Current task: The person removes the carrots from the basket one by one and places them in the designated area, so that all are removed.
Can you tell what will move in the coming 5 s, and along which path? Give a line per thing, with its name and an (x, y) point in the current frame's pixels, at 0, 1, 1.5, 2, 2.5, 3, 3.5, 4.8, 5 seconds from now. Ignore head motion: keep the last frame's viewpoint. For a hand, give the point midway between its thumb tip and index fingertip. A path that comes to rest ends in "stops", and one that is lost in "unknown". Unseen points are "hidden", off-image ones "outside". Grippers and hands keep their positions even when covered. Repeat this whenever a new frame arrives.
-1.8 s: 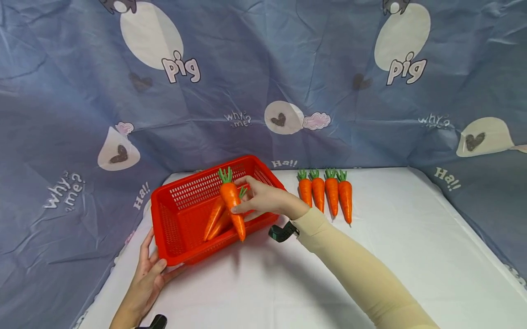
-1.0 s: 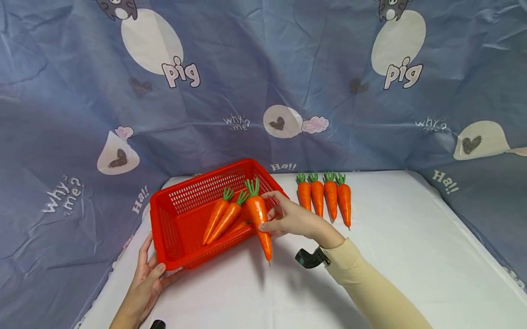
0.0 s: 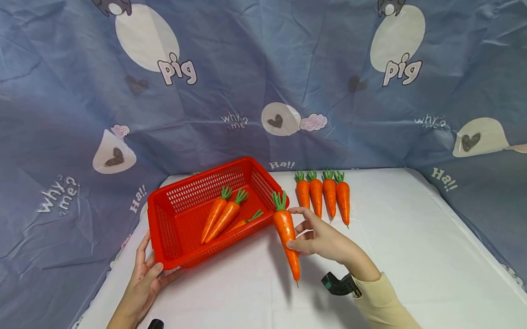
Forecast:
orange toy carrot: (287, 234) (315, 250) (318, 255) (317, 259) (316, 257) (315, 255) (314, 254) (308, 250) (308, 250)
right hand: (282, 228) (309, 242) (311, 247) (311, 251) (310, 248) (309, 247) (310, 246) (310, 233) (304, 225)

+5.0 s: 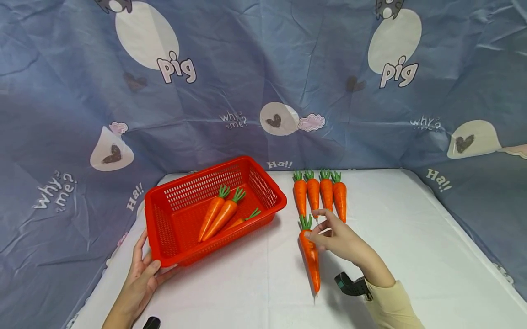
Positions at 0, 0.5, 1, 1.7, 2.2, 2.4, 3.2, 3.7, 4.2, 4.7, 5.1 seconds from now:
orange toy carrot: (212, 211) (212, 211) (212, 211) (212, 211) (212, 211) (212, 211) (203, 216) (199, 214) (200, 214) (200, 214) (199, 210)
right hand: (302, 224) (276, 205) (247, 196) (220, 187) (213, 192) (212, 192) (203, 198) (208, 196) (208, 195) (203, 202) (203, 195)

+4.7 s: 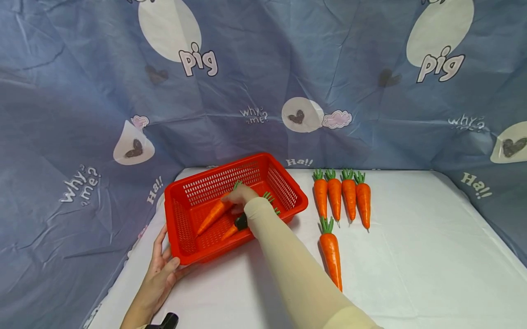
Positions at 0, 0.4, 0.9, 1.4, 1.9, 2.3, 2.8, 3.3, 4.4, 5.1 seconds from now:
orange toy carrot: (217, 211) (217, 207) (220, 205) (221, 202) (224, 199) (228, 196) (233, 192) (237, 190) (270, 201) (291, 214)
right hand: (221, 199) (221, 192) (220, 193) (218, 190) (225, 188) (228, 185) (228, 179) (232, 177) (263, 185) (284, 195)

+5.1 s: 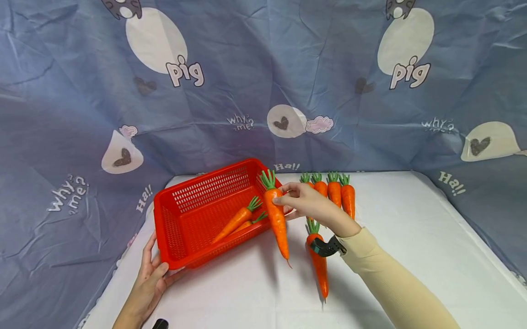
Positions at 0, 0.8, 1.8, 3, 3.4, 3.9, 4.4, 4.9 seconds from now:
orange toy carrot: (276, 215) (298, 227) (327, 235) (342, 253) (340, 258) (337, 258) stops
right hand: (269, 197) (292, 208) (321, 217) (335, 238) (333, 244) stops

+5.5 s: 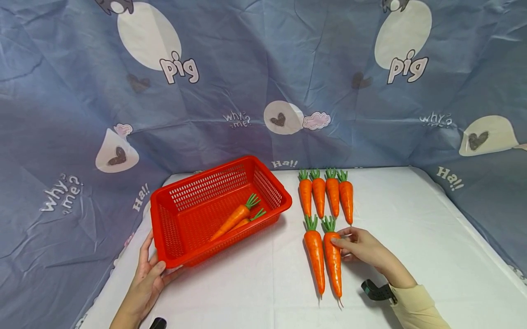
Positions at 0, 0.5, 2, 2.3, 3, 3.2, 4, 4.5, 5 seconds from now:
right hand: (329, 239) (331, 237) (293, 202) (278, 197) (247, 193) (242, 195) (236, 189) (243, 188) (233, 195)

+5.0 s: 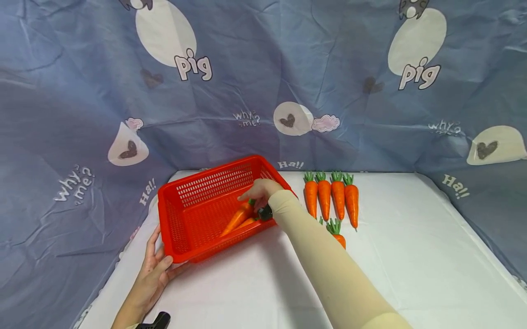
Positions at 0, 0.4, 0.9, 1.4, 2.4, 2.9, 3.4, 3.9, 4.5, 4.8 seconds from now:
orange toy carrot: (240, 216) (234, 216) (215, 218) (212, 217) (209, 213) (213, 211) (215, 206) (221, 199) (229, 192) (233, 190)
right hand: (240, 194) (233, 196) (218, 197) (215, 198) (212, 199) (212, 197) (219, 192) (221, 186) (220, 179) (223, 176)

